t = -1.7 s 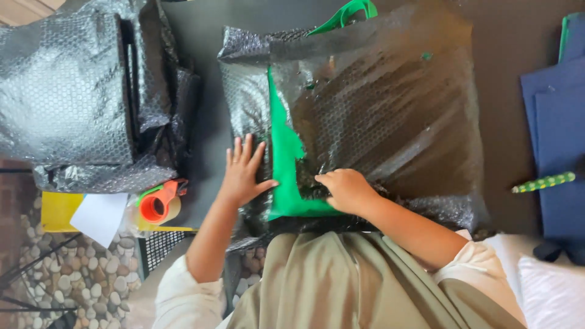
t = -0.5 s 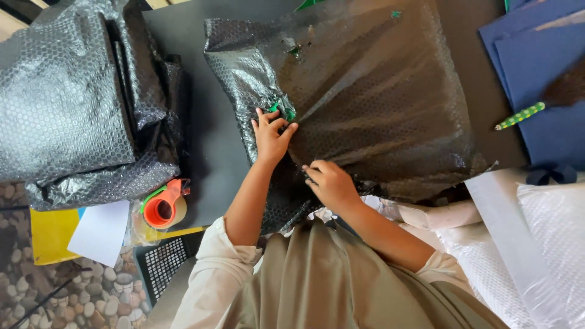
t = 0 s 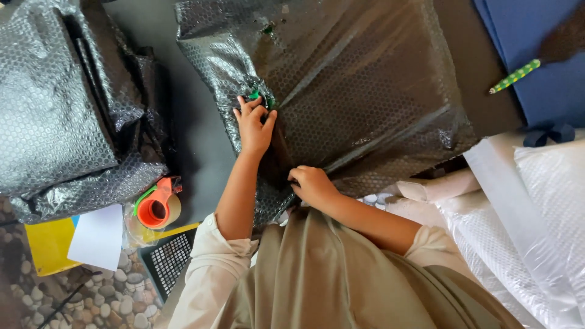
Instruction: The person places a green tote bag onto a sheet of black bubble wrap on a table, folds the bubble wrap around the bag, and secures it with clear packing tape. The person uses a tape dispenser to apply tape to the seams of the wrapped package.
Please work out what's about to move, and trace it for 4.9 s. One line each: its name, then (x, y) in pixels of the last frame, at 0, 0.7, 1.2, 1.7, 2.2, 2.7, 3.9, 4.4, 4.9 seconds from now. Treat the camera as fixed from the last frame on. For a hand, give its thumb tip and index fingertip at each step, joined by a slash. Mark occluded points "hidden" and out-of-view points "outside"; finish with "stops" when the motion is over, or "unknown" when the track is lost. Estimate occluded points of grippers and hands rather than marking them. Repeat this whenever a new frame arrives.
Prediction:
black bubble wrap sheet: (329, 91) (327, 91) (329, 80) (331, 68) (333, 65) (334, 64) (334, 72) stops
left hand: (276, 114)/(268, 118) (279, 114)/(269, 117) (281, 111)/(255, 90) (265, 110)/(254, 85) (256, 112)/(256, 85) (260, 100)/(240, 76) (286, 145)/(267, 115) (176, 209)/(117, 204) (177, 221)/(135, 200)
right hand: (293, 184)/(290, 180) (332, 191)/(324, 175) (297, 108)/(293, 77) (267, 88)/(262, 75) (262, 86)/(258, 76) (260, 93)/(259, 78) (281, 123)/(268, 100) (278, 125)/(267, 103) (276, 127)/(265, 103)

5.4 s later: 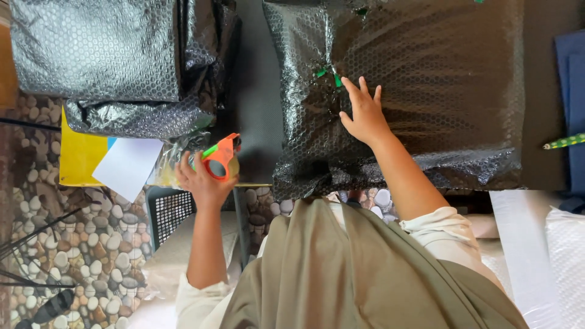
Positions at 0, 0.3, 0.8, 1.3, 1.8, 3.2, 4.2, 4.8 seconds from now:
orange tape dispenser: (218, 161) (275, 163) (320, 165) (329, 161) (332, 159) (291, 209) (269, 222) (180, 217)
clear tape strip: hidden hidden hidden hidden hidden (328, 168) (298, 177) (278, 191)
left hand: (235, 179)/(201, 152) (287, 190)/(255, 150) (339, 195)/(308, 146) (353, 189)/(316, 145) (345, 182)/(326, 168) (269, 236)/(268, 234) (247, 272)/(255, 246) (225, 239)/(213, 224)
right hand: (342, 114)/(342, 81) (348, 112)/(345, 86) (361, 144)/(351, 123) (363, 142)/(368, 142) (373, 161)/(380, 162) (335, 150)/(345, 150) (303, 154)/(309, 155) (290, 188)/(296, 189)

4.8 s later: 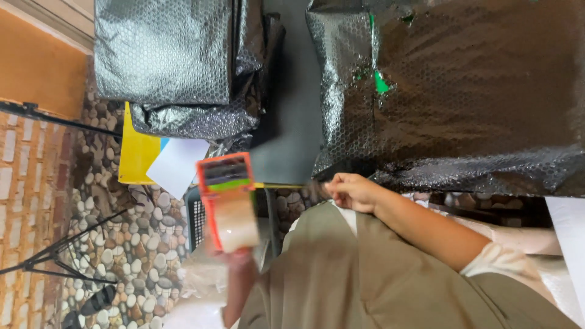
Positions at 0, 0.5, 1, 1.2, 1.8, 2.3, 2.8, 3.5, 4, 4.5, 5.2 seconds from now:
black bubble wrap sheet: (452, 82) (452, 82) (452, 82) (460, 73) (468, 73) (467, 75) (472, 75) (469, 78) (472, 76) (472, 76) (456, 71)
green tote bag: (380, 83) (380, 83) (380, 83) (380, 83) (380, 83) (380, 83) (380, 83) (380, 83) (380, 83) (380, 83) outside
orange tape dispenser: (229, 203) (262, 161) stops
clear tape strip: (315, 189) (410, 115) (486, 61) (468, 66) (432, 80) (405, 81) (387, 79) (385, 79) (394, 77) (393, 72) (380, 71)
left hand: (272, 224)/(260, 211) (280, 174)/(263, 178) (361, 123)/(361, 95) (368, 127)/(372, 98) (394, 105)/(374, 100) (383, 103)/(371, 108) (385, 103)/(369, 93) (386, 106)/(370, 86) (384, 107)/(370, 85) (322, 99)/(326, 86) (344, 150)/(327, 124)
right hand: (327, 187)/(333, 188) (432, 114)/(436, 109) (477, 60)/(469, 60) (461, 65)/(450, 64) (428, 73)/(421, 75) (393, 72)/(398, 71) (384, 77)/(391, 76) (383, 81)/(391, 81) (390, 89)/(389, 73) (460, 82)/(452, 65) (578, 118)/outside

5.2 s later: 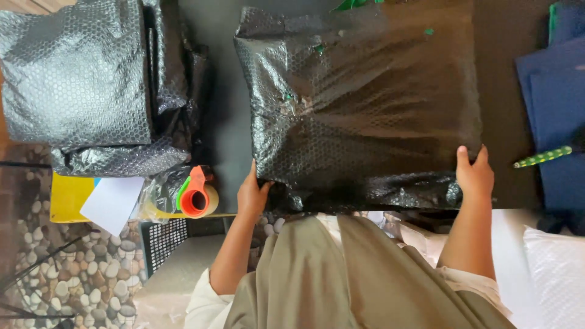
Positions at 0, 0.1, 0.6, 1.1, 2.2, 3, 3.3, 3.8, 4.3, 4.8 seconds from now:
black bubble wrap sheet: (364, 105) (360, 94) (353, 69) (357, 81) stops
orange tape dispenser: (197, 196) (197, 196) (197, 196) (194, 192) (293, 245) (326, 232) (329, 240) (305, 242) (267, 259) (244, 285)
clear tape strip: (295, 107) (295, 91) (291, 65) stops
clear tape strip: hidden hidden hidden hidden hidden hidden hidden hidden (291, 245) (265, 235)
left hand: (270, 182)/(253, 158) (266, 166)/(249, 144) (248, 173)/(234, 154) (213, 208)/(168, 187) (297, 289)/(283, 218) (335, 275)/(316, 207) (335, 278)/(321, 232) (309, 276)/(296, 273) (268, 304)/(257, 290) (217, 318)/(218, 316)
right hand: (464, 148)/(483, 146) (459, 137)/(478, 136) (445, 148)/(474, 138) (387, 157)/(396, 136) (318, 233)/(300, 238) (362, 219)/(367, 216) (372, 234)/(377, 233) (335, 255)/(334, 243) (291, 245)/(290, 223) (276, 210)/(272, 176)

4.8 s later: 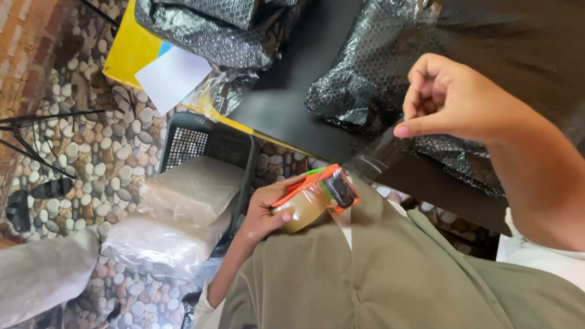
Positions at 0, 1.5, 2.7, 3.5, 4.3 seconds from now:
orange tape dispenser: (313, 198) (179, 207) (224, 173) (254, 176) (238, 184)
clear tape strip: (377, 154) (220, 130) (233, 131) stops
left hand: (293, 212)/(281, 214) (168, 231)/(184, 226) (215, 190)/(218, 194) (252, 193)/(242, 197) (221, 199)/(226, 202)
right hand: (401, 133)/(421, 93) (221, 132)/(219, 114) (222, 141)/(215, 141) (269, 173)/(277, 165) (278, 139)/(284, 137)

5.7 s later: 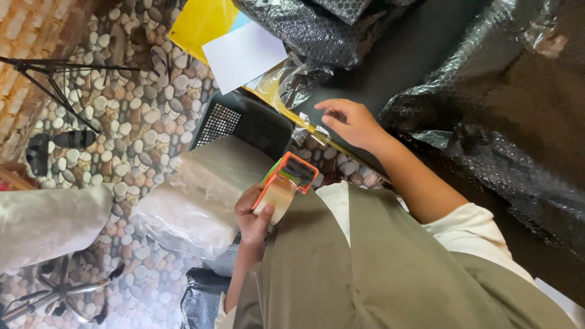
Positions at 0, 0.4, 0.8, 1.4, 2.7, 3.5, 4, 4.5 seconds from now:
orange tape dispenser: (283, 187) (309, 189) (324, 190) (333, 182) (339, 199) (317, 233) (322, 248) (381, 252)
clear tape strip: hidden hidden hidden hidden (382, 165) (346, 158) (337, 155) (380, 188)
left hand: (273, 206)/(267, 210) (302, 206)/(286, 208) (317, 206)/(299, 208) (331, 196)/(315, 203) (327, 224)/(316, 229) (319, 262)/(316, 265) (328, 275)/(327, 276) (385, 282)/(377, 282)
right hand: (325, 118)/(320, 108) (334, 170)/(325, 168) (352, 177)/(349, 175) (365, 182)/(372, 175) (383, 151)/(388, 129) (347, 152)/(347, 140) (343, 147)/(342, 125) (398, 222)/(384, 231)

